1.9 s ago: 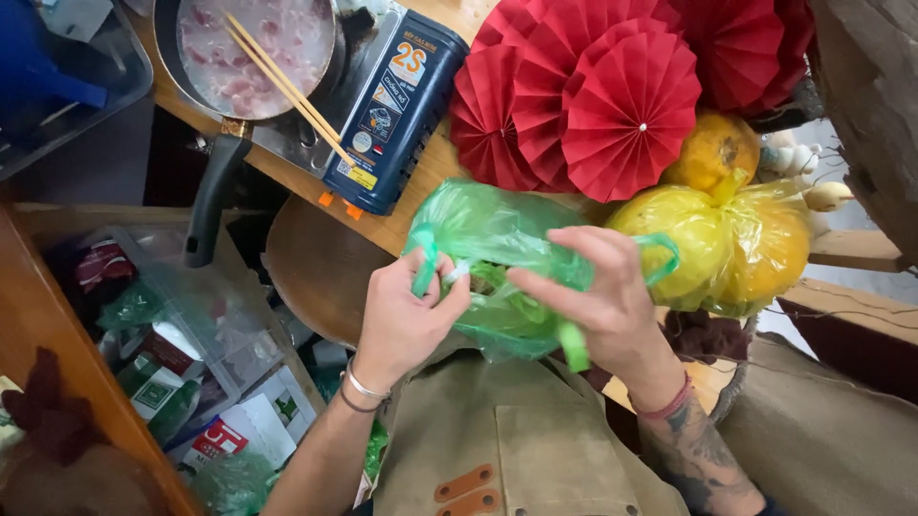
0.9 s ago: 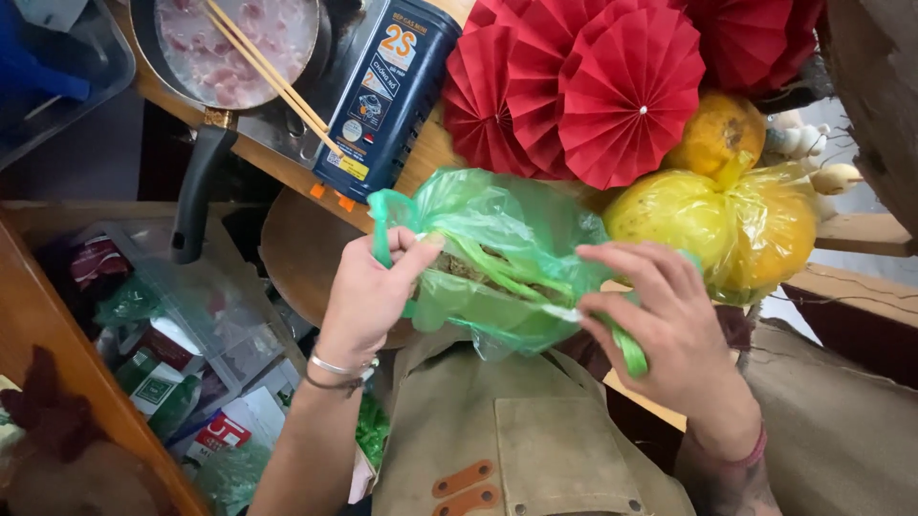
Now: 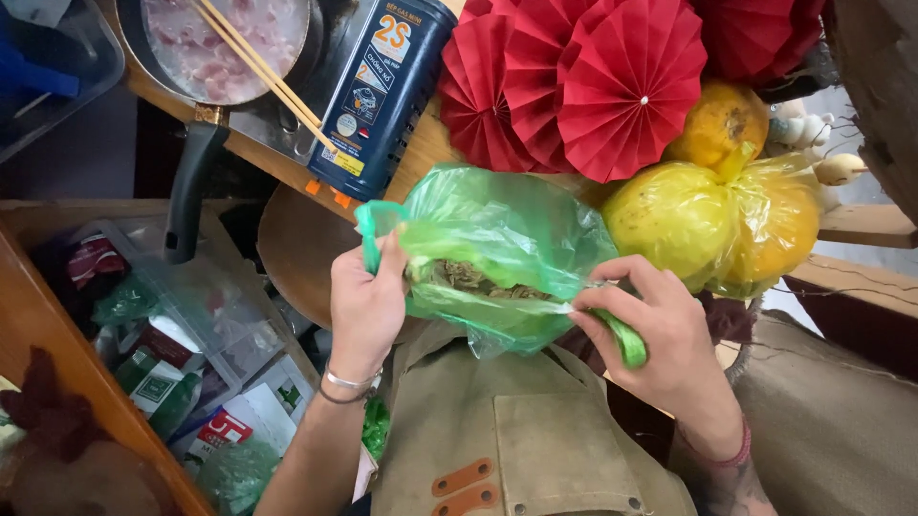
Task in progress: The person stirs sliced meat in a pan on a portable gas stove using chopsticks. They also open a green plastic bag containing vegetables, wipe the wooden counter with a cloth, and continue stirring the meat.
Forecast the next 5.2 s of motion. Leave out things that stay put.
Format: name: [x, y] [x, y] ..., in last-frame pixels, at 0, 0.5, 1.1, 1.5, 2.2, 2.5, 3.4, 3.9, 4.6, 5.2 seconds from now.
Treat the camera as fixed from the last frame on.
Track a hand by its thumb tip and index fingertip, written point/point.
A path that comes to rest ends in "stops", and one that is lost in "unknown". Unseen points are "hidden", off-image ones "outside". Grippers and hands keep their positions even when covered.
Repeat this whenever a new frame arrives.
green plastic bag of vegetables: [502, 261] [499, 260] [484, 264] [487, 268] [495, 260] [530, 243] [505, 240] [497, 256] stops
dark brown cloth: [686, 319] [686, 319] [686, 319] [686, 319] [686, 319] [686, 319] [686, 319] [604, 337] [572, 344] [611, 402]
left hand: [397, 238]/[385, 288] [434, 266]/[391, 287] [366, 205]/[375, 266] [351, 252]/[352, 316] [408, 171]/[447, 175] [486, 93]/[533, 136] [453, 261]/[445, 191] [434, 327]/[411, 289] [578, 357]/[571, 375] [628, 403]/[616, 418]
right hand: [574, 312]/[580, 311] [560, 334]/[548, 334] [586, 381]/[587, 374] [571, 388]/[580, 384] [583, 356]/[591, 365] [587, 365]/[587, 367] [560, 313]/[568, 316] [556, 342]/[602, 304] [587, 368]/[598, 361] [647, 416]/[639, 432]

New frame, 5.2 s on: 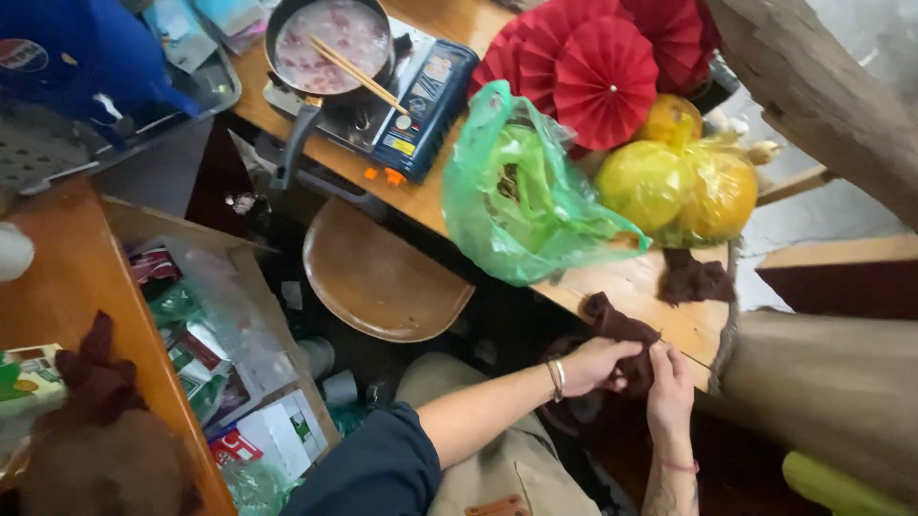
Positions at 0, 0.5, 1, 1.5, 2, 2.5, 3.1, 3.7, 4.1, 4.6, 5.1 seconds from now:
dark brown cloth: [624, 341] [664, 282] [649, 292] stops
pair of wooden chopsticks: [359, 75] [359, 75] [359, 75] [359, 75] [359, 75] [338, 69] outside [375, 29] [331, 28] [308, 21] [285, 27]
left hand: [639, 341]/[631, 354] [529, 346]/[534, 320] [468, 257]/[474, 257] [460, 240]/[465, 246] [359, 233]/[376, 235] [260, 169]/[303, 170] [233, 212]/[269, 210] [240, 225]/[272, 222] [258, 139]/[297, 143] [249, 125]/[278, 131] [255, 128]/[278, 133]
right hand: [657, 342]/[653, 356] [657, 306]/[705, 298] [516, 282]/[528, 274] [510, 265]/[535, 264] [476, 291]/[470, 289] [388, 85]/[388, 89] outside [397, 12]/[392, 25] [354, 16]/[352, 19] [338, 17]/[336, 25] [307, 32]/[298, 34]

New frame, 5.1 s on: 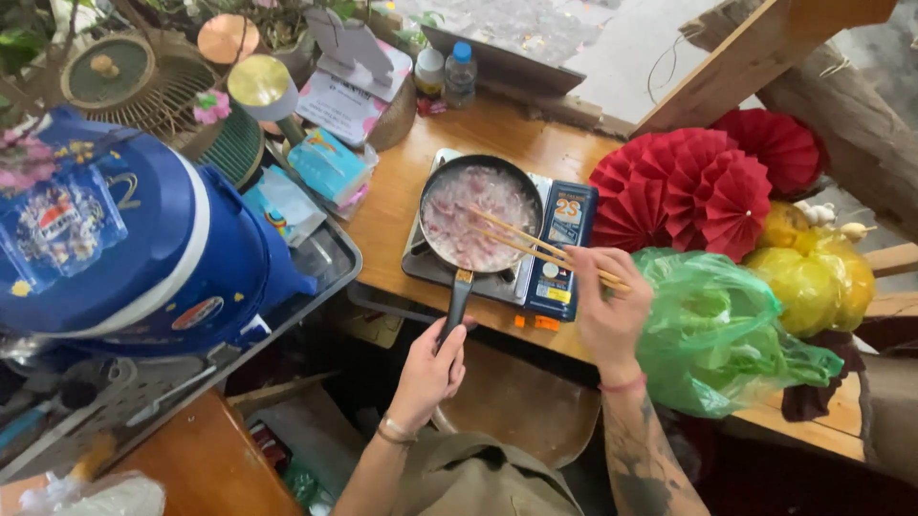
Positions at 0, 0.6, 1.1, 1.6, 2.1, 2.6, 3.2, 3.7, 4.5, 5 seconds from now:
pair of wooden chopsticks: [545, 248] [496, 243] [533, 207] [506, 193] [518, 201] [521, 233] [526, 208] [489, 217] [513, 208] [499, 211]
right hand: [567, 249]/[555, 250] [525, 241]/[518, 243] [547, 177]/[560, 203] [524, 152]/[529, 169] [540, 185]/[536, 179] [533, 246]/[519, 240] [536, 222]/[518, 222] [500, 236]/[487, 237] [537, 221]/[523, 222] [524, 222]/[509, 222]

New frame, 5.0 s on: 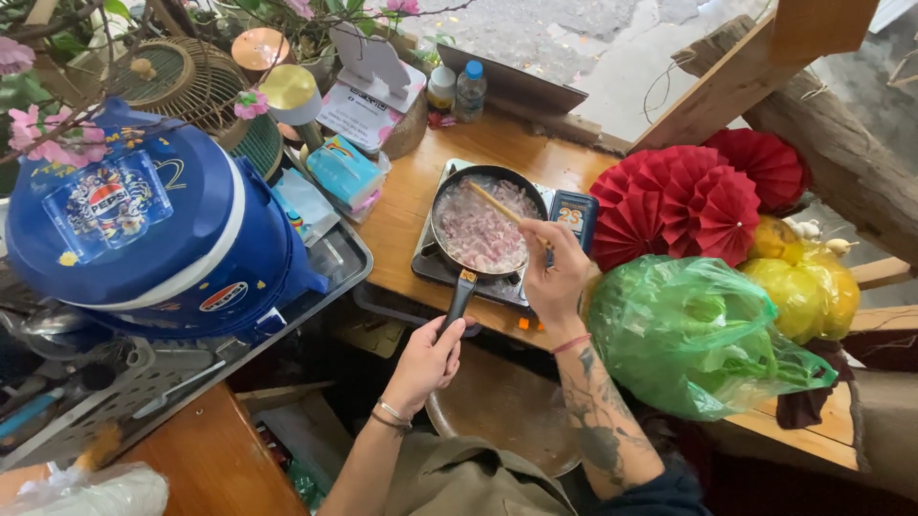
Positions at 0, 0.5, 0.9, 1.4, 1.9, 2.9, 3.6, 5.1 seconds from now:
pair of wooden chopsticks: [509, 214] [485, 224] [503, 223] [561, 228] [550, 267] [552, 260] [538, 240] [574, 243]
left hand: [459, 320]/[474, 328] [459, 319]/[472, 333] [458, 319]/[470, 337] [491, 331]/[501, 333] [495, 329]/[506, 333] [472, 323]/[484, 330] [452, 326]/[467, 327] [450, 324]/[465, 329]
right hand: [533, 224]/[519, 223] [495, 247]/[482, 245] [547, 230]/[529, 230] [580, 243]/[567, 242] [567, 280]/[552, 276] [582, 269]/[568, 271] [562, 271]/[546, 268] [605, 257]/[594, 250]

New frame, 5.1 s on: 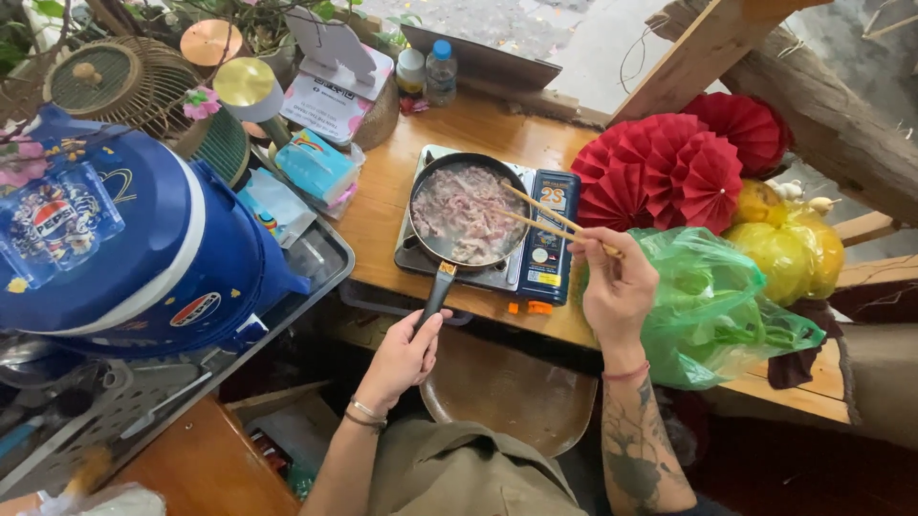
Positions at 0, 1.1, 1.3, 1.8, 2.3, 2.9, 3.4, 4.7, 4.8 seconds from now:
pair of wooden chopsticks: [556, 224] [491, 273] [472, 270] [492, 238] [492, 257] [529, 212] [512, 271] [519, 247] [523, 250]
right hand: [588, 236]/[577, 230] [507, 298]/[495, 287] [482, 291]/[470, 277] [506, 270]/[494, 269] [509, 292]/[499, 289] [540, 229]/[532, 226] [535, 291]/[523, 292] [543, 271]/[533, 266] [544, 281]/[531, 278]

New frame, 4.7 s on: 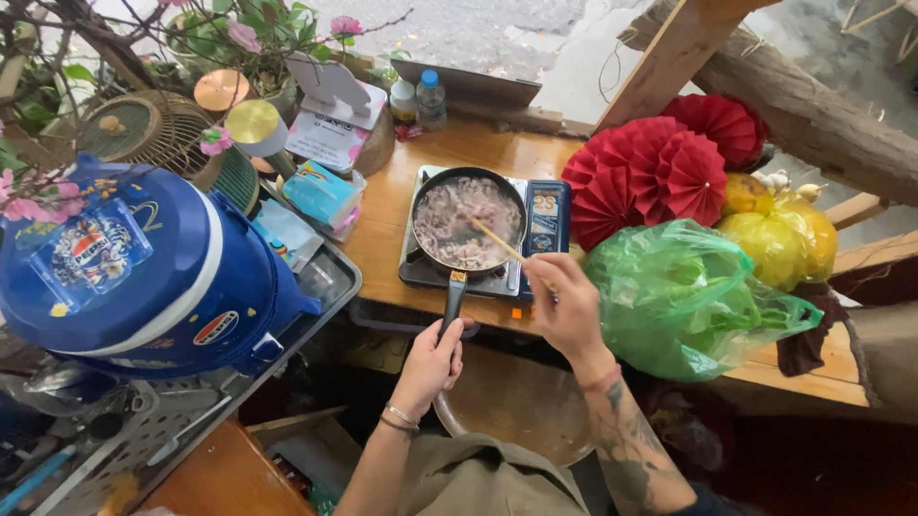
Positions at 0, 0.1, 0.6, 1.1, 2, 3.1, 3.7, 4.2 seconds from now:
pair of wooden chopsticks: [512, 251] [516, 253] [526, 274] [535, 241] [519, 268] [550, 251] [563, 238] [541, 249]
left hand: [458, 323]/[474, 329] [457, 323]/[474, 330] [455, 323]/[471, 330] [440, 321]/[455, 325] [441, 321]/[456, 328] [450, 322]/[467, 329] [458, 320]/[471, 323] [455, 311]/[471, 315]
right hand: [536, 272]/[527, 267] [538, 281]/[526, 278] [536, 281]/[530, 282] [547, 254]/[537, 261] [531, 273]/[518, 276] [584, 253]/[572, 257] [608, 253]/[591, 251] [591, 268]/[577, 264]

